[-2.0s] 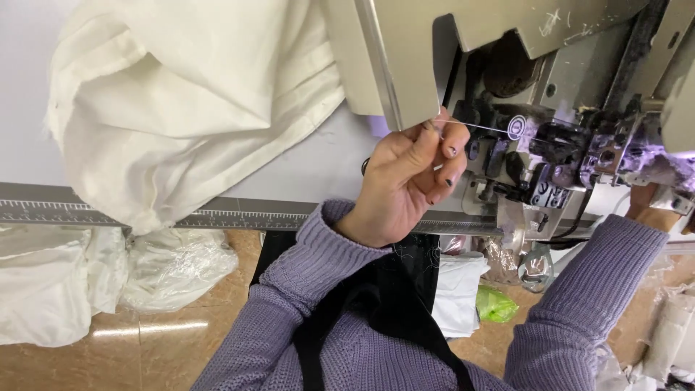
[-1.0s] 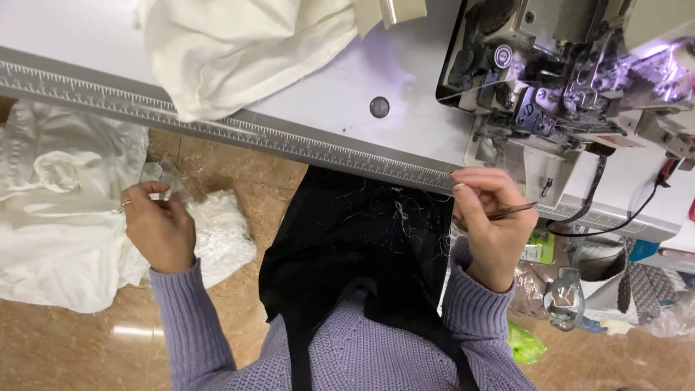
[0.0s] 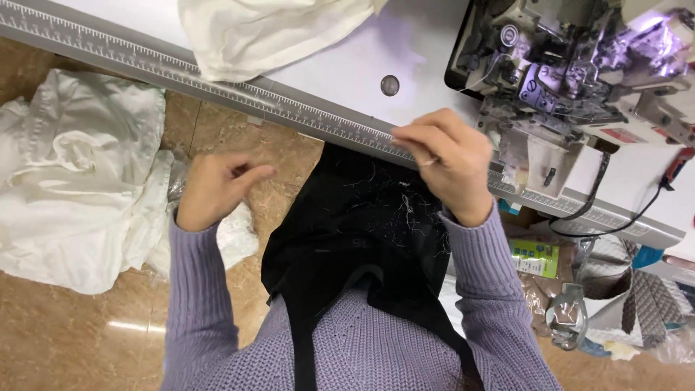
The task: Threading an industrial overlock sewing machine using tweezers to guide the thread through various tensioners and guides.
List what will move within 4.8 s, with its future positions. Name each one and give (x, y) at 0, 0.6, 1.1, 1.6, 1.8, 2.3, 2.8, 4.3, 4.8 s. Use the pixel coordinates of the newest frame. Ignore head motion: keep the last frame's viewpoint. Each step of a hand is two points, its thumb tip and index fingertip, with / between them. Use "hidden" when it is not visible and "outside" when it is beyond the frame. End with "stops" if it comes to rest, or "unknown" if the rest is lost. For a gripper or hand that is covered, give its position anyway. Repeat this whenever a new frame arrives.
metal tweezers: (430, 162) (399, 221) (523, 168) (497, 109) (569, 115) (584, 117) (605, 130) (619, 116) (616, 112)
white sewing thread: (478, 80) (467, 91) (488, 28) (469, 45) (508, 64) (506, 75) (516, 82) hidden hidden
left hand: (276, 169)/(264, 176) (434, 113)/(445, 112) (447, 27)/(464, 22) (456, 24)/(473, 7) (493, 73)/(482, 58) (511, 106)/(465, 104) (517, 71)/(522, 60) (535, 40)/(533, 39) (536, 32)/(582, 17)
right hand: (395, 133)/(394, 132) (371, 180)/(363, 180) (484, 123)/(495, 119) (461, 58)/(458, 62) (502, 81)/(533, 35) (508, 88)/(526, 79) (589, 96)/(557, 91) (596, 91)/(608, 90) (591, 77)/(601, 86)

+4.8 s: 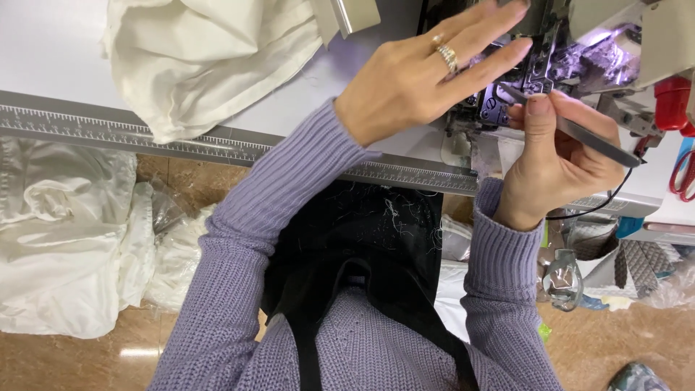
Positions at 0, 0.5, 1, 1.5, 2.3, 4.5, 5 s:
metal tweezers: (569, 126) (550, 118) (552, 110) (557, 113) (560, 114) hidden hidden
white sewing thread: hidden (437, 68) (439, 71) (441, 73) (439, 71) (477, 107) (477, 108)
left hand: (482, 52)/(522, 40) (323, 121)/(285, 114) (317, 116)/(287, 98) (315, 116)/(288, 97) (306, 105)/(284, 90) (471, 149)/(488, 152) (472, 143)/(491, 147)
right hand: (541, 93)/(552, 100) (539, 84)/(546, 103) (544, 78)/(554, 99) (545, 82)/(558, 101) (554, 80)/(560, 96) unknown

